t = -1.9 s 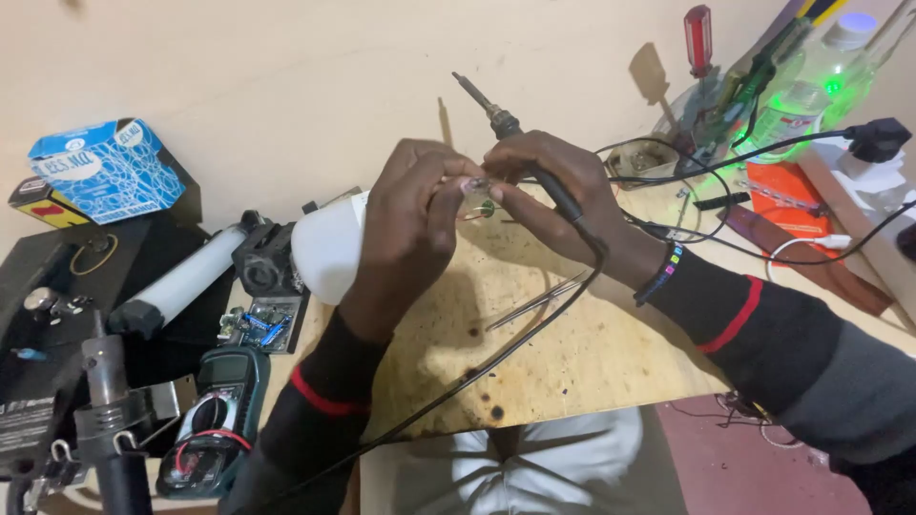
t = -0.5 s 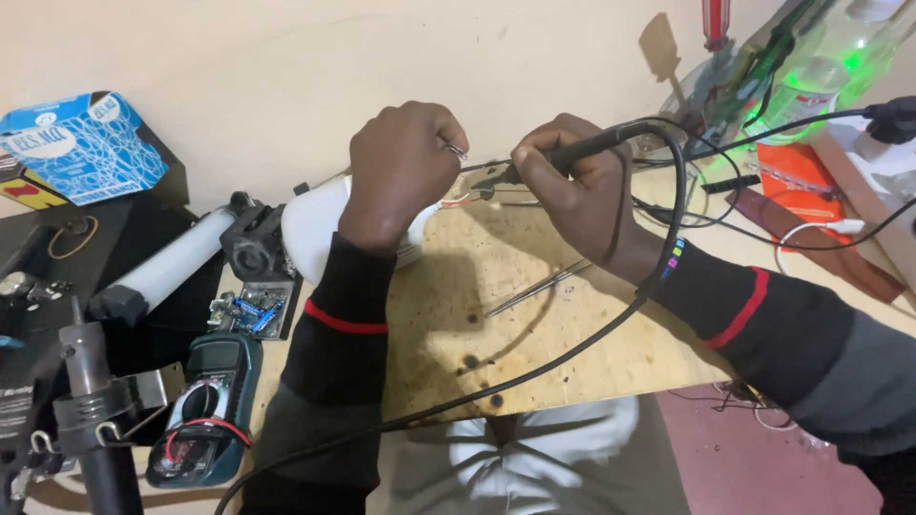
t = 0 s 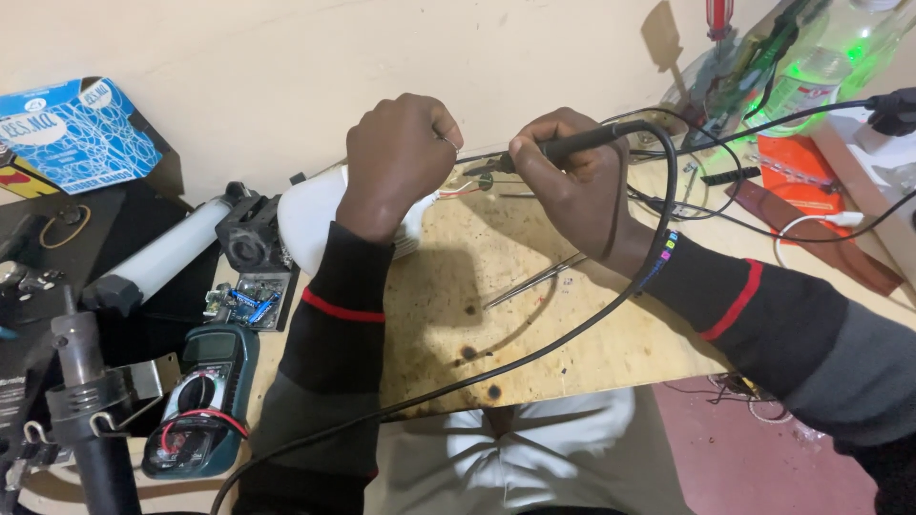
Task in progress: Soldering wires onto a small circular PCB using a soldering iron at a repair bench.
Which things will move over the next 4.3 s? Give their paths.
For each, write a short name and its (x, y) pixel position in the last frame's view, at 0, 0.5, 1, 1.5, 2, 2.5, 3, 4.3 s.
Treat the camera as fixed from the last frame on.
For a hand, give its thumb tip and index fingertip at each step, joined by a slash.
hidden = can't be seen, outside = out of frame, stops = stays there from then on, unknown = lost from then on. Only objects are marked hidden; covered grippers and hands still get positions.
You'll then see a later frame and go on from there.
right hand: (519, 137)/(517, 160) (514, 141)/(514, 162) (511, 142)/(512, 164) (508, 143)/(510, 167) (509, 143)/(509, 167) (512, 137)/(513, 166) (516, 128)/(518, 166) (536, 108)/(536, 149)

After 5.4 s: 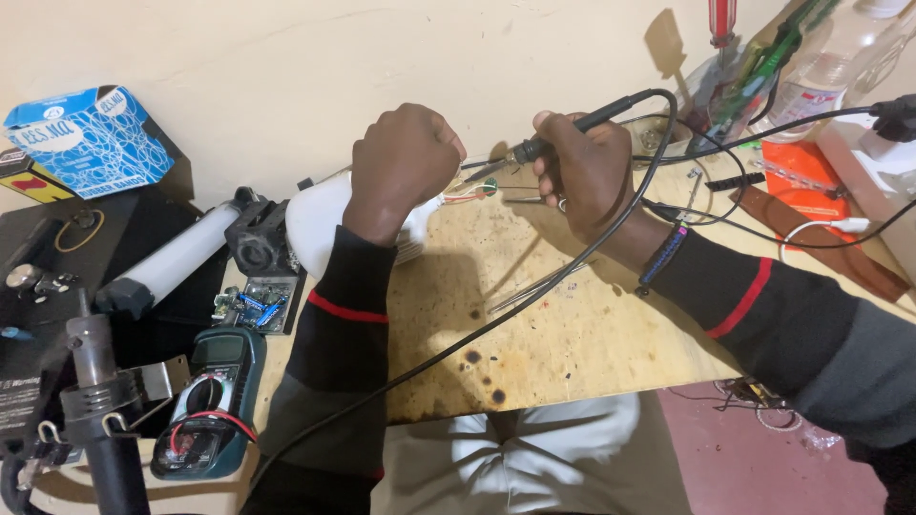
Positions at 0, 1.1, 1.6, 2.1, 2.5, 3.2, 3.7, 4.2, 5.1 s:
left hand: (433, 153)/(458, 163) (430, 157)/(454, 164) (444, 150)/(449, 162) (444, 151)/(453, 163) (444, 152)/(450, 167) (430, 146)/(451, 158) (431, 152)/(453, 158) (419, 141)/(436, 136) (423, 151)/(455, 159)

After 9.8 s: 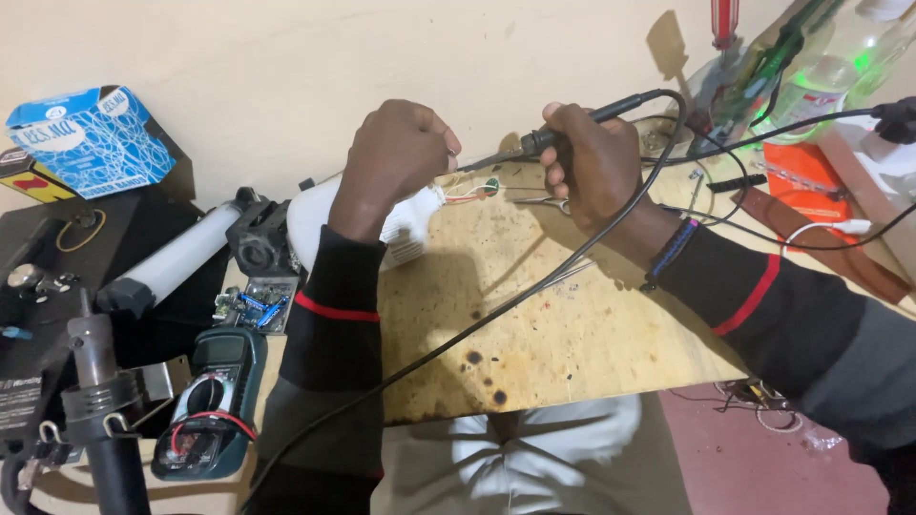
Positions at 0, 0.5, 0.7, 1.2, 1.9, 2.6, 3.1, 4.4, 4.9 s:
black corded soldering iron: (554, 133) (552, 133) (552, 134) (551, 135) (547, 139) (558, 133) (570, 143) (547, 171) (545, 170)
left hand: (436, 160)/(457, 158) (438, 163)/(458, 158) (439, 163)/(460, 160) (437, 165)/(460, 161) (440, 164)/(453, 161) (438, 150)/(456, 148) (423, 146)/(436, 129) (446, 174)/(445, 206) (448, 171)/(442, 211)
right hand: (550, 117)/(549, 138) (549, 118)/(545, 137) (547, 119)/(543, 140) (546, 117)/(542, 140) (544, 114)/(543, 145) (552, 113)/(551, 136) (544, 123)/(545, 143) (508, 174)/(529, 193) (503, 176)/(526, 196)

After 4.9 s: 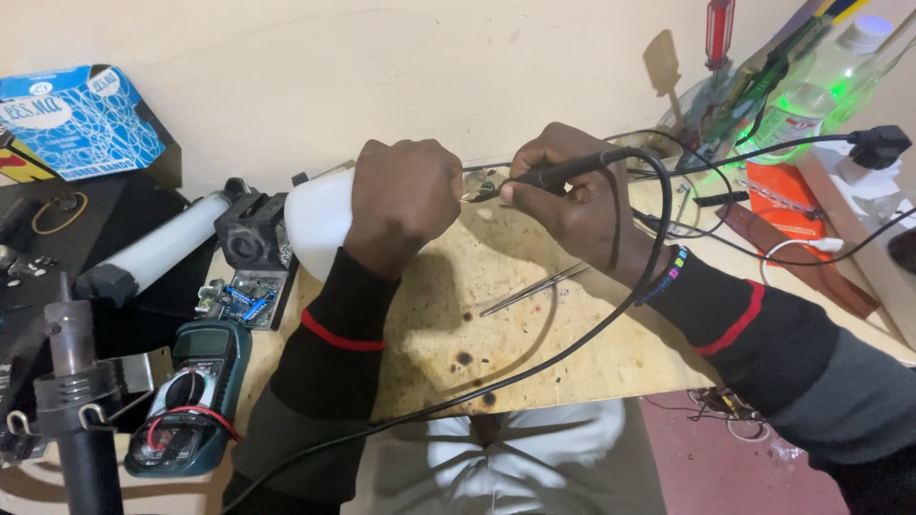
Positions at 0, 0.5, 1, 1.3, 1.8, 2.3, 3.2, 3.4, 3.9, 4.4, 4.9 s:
black corded soldering iron: (545, 175) (544, 178) (541, 180) (545, 176) (544, 180) (552, 169) (549, 178) (545, 187) (540, 186) (544, 185) (561, 128)
small round green PCB with wires: (487, 189) (487, 192) (488, 195) (487, 192) (485, 191) (486, 190) (488, 191) (489, 198) (488, 194) (489, 194) (477, 212)
left hand: (448, 171)/(440, 211) (447, 176)/(441, 214) (449, 179)/(440, 215) (452, 174)/(444, 212) (442, 177)/(439, 213) (439, 187)/(440, 208) (446, 192)/(452, 198) (449, 200)/(454, 207) (452, 199)/(452, 203) (448, 196)/(453, 203) (481, 207)/(490, 170)
right hand: (503, 178)/(525, 199) (501, 183)/(515, 201) (504, 200)/(510, 206) (509, 183)/(521, 202) (508, 189)/(523, 205) (519, 165)/(528, 179) (516, 182)/(527, 212) (514, 179)/(526, 212) (515, 185)/(516, 208) (512, 178)/(519, 179) (507, 110)/(524, 107)

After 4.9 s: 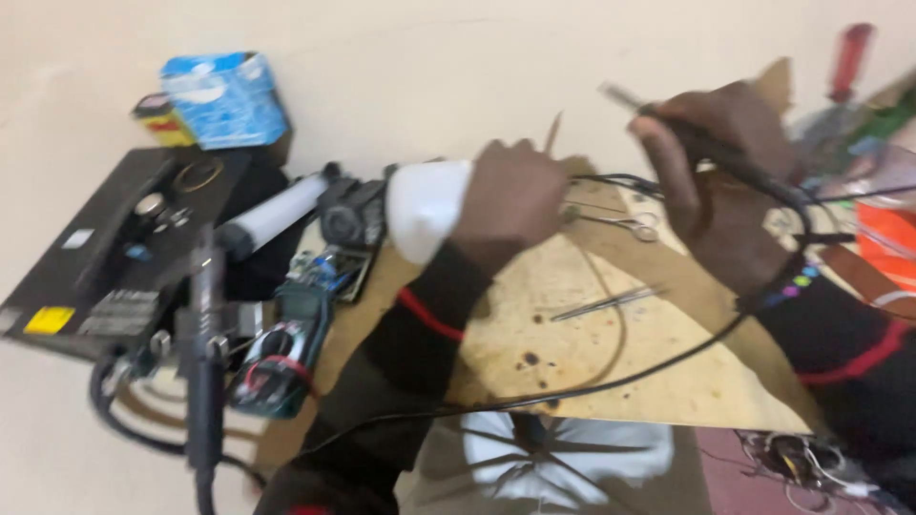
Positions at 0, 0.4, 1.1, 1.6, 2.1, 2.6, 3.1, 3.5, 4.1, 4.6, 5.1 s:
black corded soldering iron: (694, 139) (405, 192) (355, 198) (629, 155) (621, 173) (625, 166) (608, 174) (615, 172) (624, 164) stops
small round green PCB with wires: (570, 215) hidden hidden (567, 185) (588, 204) (588, 197) (576, 207) (584, 201) stops
left hand: (575, 210)/(590, 175) (569, 207)/(561, 218) (544, 213)/(547, 203) (540, 186)/(525, 195) (545, 210)/(550, 208) (545, 206)/(549, 207) (542, 202)/(548, 205) (543, 199)/(547, 205) (542, 201)/(543, 204) stops
right hand: (641, 115)/(658, 115) (372, 176)/(350, 164) (486, 180)/(490, 191) (609, 180)/(637, 213) (584, 219)/(587, 175) (588, 212)/(594, 156) (572, 224)/(576, 170) (577, 222)/(573, 169) (582, 217)/(589, 161) (581, 217)/(589, 158) (588, 215)/(595, 151)

